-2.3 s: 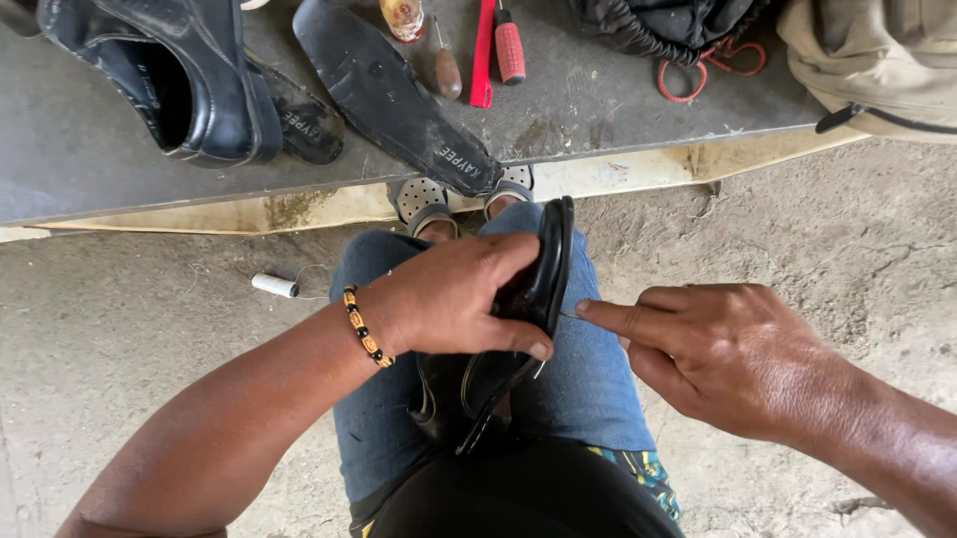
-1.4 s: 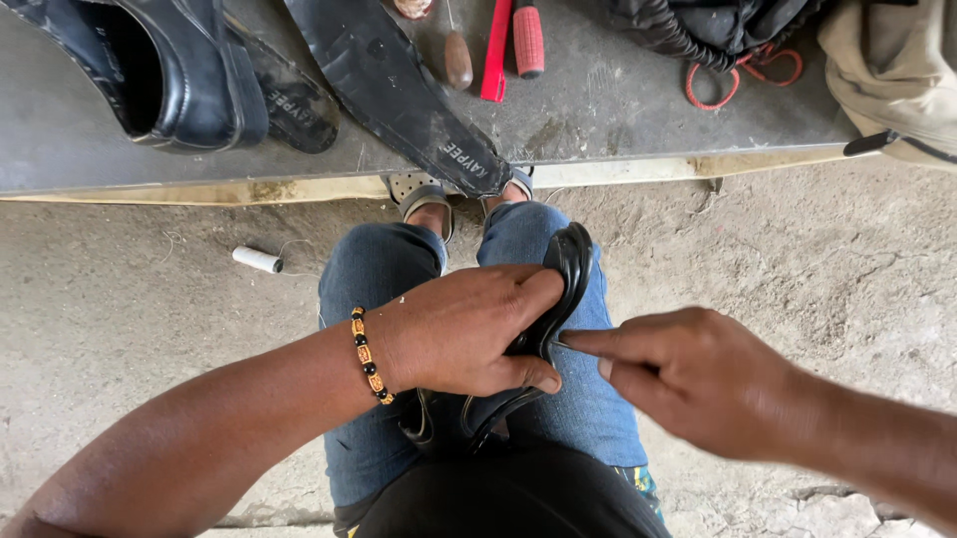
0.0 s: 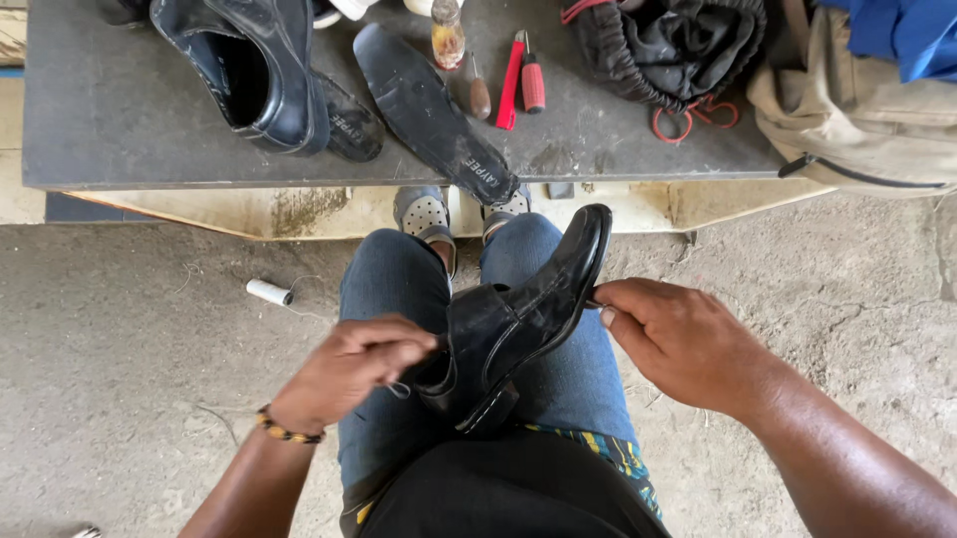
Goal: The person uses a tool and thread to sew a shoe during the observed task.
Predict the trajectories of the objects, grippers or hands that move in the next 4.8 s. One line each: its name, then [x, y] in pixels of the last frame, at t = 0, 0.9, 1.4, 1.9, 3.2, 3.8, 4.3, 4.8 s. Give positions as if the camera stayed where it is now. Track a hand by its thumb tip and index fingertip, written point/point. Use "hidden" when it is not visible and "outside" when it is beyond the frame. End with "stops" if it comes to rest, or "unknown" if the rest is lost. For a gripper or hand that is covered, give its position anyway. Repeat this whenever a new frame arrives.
dark-handled stitching awl: [595, 303] [603, 269] [608, 250] [612, 280] [612, 287] [610, 317] [599, 291] [596, 290]
white sewing thread: [392, 387] [351, 370] [362, 374] [604, 267] [570, 308] [517, 322] [509, 319] [506, 319]
left hand: [416, 353]/[435, 350] [523, 335]/[531, 334] [497, 305]/[511, 305] [429, 347]/[458, 340] [425, 341]/[438, 297] [458, 374]/[453, 371] [417, 370]/[425, 339] [393, 361]/[402, 333]
right hand: [605, 308]/[593, 304] [597, 300]/[605, 310] [606, 287]/[614, 278] [553, 297]/[595, 303] [607, 295]/[595, 281] [614, 328]/[597, 318] [601, 299]/[591, 283] [599, 301]/[589, 286]

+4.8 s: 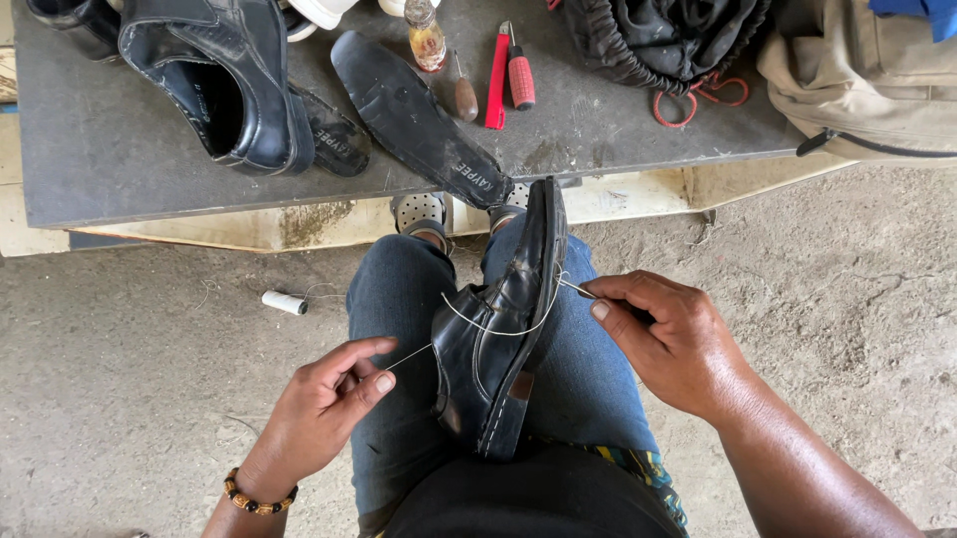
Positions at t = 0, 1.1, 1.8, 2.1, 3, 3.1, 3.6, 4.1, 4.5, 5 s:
black leather dress shoe: [502, 332] [507, 329] [505, 329] [501, 334] [476, 330] [464, 330] [464, 348] [484, 360] [459, 369] [441, 338]
dark-handled stitching awl: [594, 296] [624, 269] [598, 279] [597, 289] [633, 308] [627, 304] [628, 298] [630, 299] [635, 289] [633, 286]
white sewing thread: [501, 332] [410, 361] [419, 345] [404, 358] [515, 251] [510, 245] [306, 368] [323, 371] [343, 365] [329, 370]
left hand: [390, 381]/[398, 350] [360, 389]/[359, 396] [406, 363]/[388, 384] [373, 376]/[341, 411] [422, 377]/[438, 348] [405, 388]/[426, 349] [389, 420]/[416, 374] [429, 416]/[451, 370] [436, 402]/[445, 370] [447, 454]/[441, 408]
right hand: [597, 308]/[587, 292] [603, 280]/[599, 291] [540, 307]/[593, 308] [544, 314]/[593, 317] [597, 313]/[600, 302] [594, 309]/[596, 300] [596, 300]/[594, 303] [599, 300]/[595, 303] [601, 291]/[601, 292] [603, 294]/[599, 297]

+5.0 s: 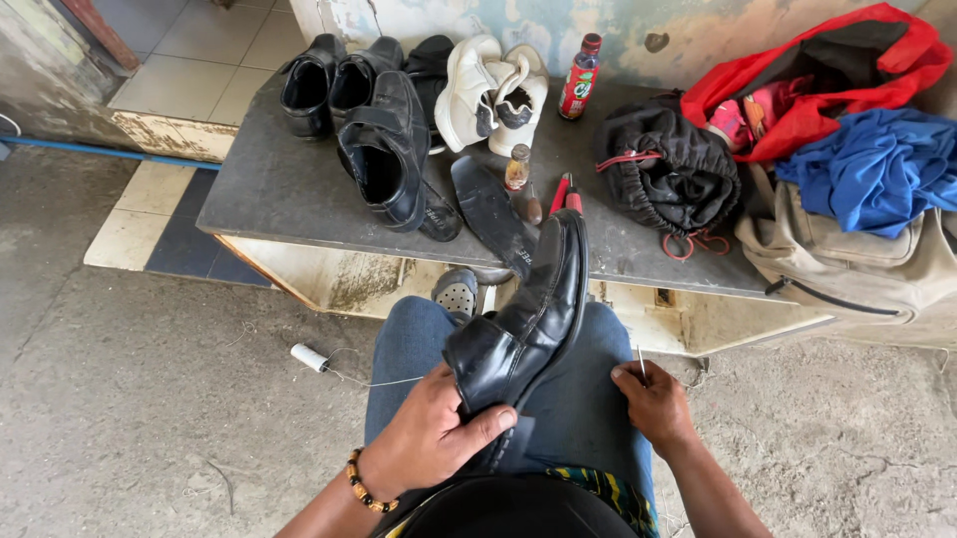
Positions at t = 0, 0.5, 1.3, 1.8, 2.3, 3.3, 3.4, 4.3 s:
black leather dress shoe: [520, 332] [513, 329] [534, 366] [537, 385] [543, 366] [566, 371] [568, 369] [574, 368]
dark-handled stitching awl: [643, 372] [641, 371] [644, 366] [627, 363] [609, 367] [615, 373] [615, 374] hidden
white sewing thread: [389, 383] [382, 366] [393, 371] [410, 393] [387, 343] [387, 343] hidden hidden
left hand: [510, 414]/[507, 387] [506, 427]/[499, 378] [513, 394]/[496, 410] [511, 407]/[494, 427] [549, 359]/[531, 323] [597, 384]/[574, 352] [602, 386]/[579, 354] [608, 392]/[595, 357]
right hand: [618, 374]/[614, 379] [616, 371]/[613, 380] [618, 366]/[614, 375] [630, 371]/[607, 357] [610, 381]/[594, 354] [658, 392]/[619, 367] [659, 393]/[622, 370] [629, 369]/[618, 369]

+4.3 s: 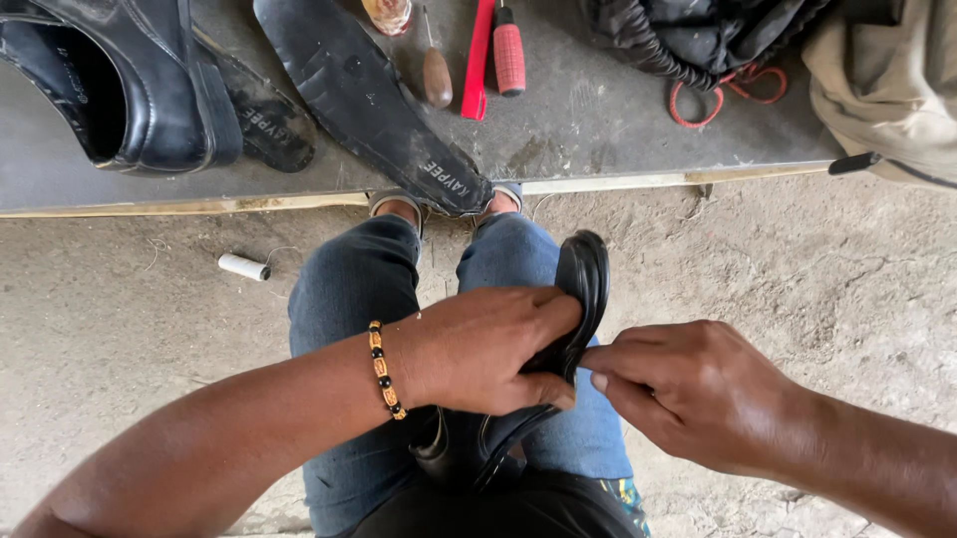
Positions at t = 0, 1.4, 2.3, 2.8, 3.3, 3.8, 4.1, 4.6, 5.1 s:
black leather dress shoe: [516, 389] [508, 491] [530, 408] [518, 384] [550, 500] [577, 505] stops
dark-handled stitching awl: hidden [622, 341] [664, 322] [680, 326] [629, 347] [642, 347] [648, 360] stops
white sewing thread: hidden [289, 378] [354, 344] [351, 342] [381, 336] [419, 341] [305, 355] [313, 357] [313, 354]
left hand: [569, 405]/[552, 343] [407, 436]/[425, 433] [502, 355]/[516, 344] [487, 345]/[497, 333] [357, 363]/[363, 314] [452, 395]/[457, 332] [474, 408]/[483, 348] [508, 419]/[517, 357] [510, 420]/[519, 358]
right hand: [599, 376]/[584, 366] [636, 363]/[622, 336] [608, 332]/[690, 343] [641, 350]/[651, 350] [601, 365]/[605, 353] [652, 360]/[636, 336] [658, 372]/[642, 349] [664, 379]/[647, 354] [663, 379]/[642, 360]

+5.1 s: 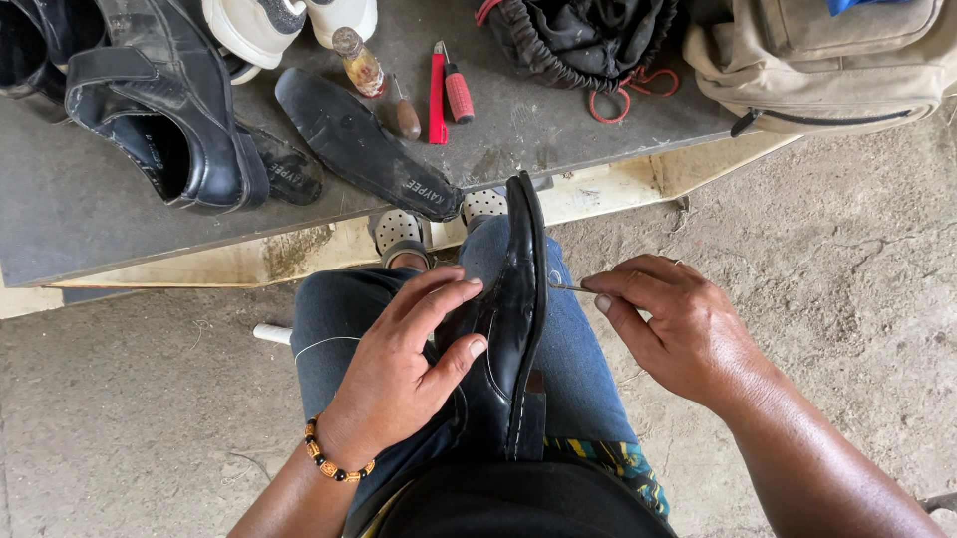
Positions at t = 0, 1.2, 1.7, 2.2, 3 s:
dark-handled stitching awl: [591, 290] [610, 285] [586, 286] [612, 280] [619, 267]
white sewing thread: [326, 341] [347, 340] [558, 226] [344, 340] [345, 339]
left hand: [478, 341]/[477, 287] [579, 308]/[573, 299] [543, 248]/[547, 245] [561, 259]/[558, 260] [555, 260]/[552, 263]
right hand: [604, 297]/[585, 286] [624, 307]/[612, 291] [594, 296]/[580, 283] [625, 290]/[609, 274] [591, 277]/[596, 256]

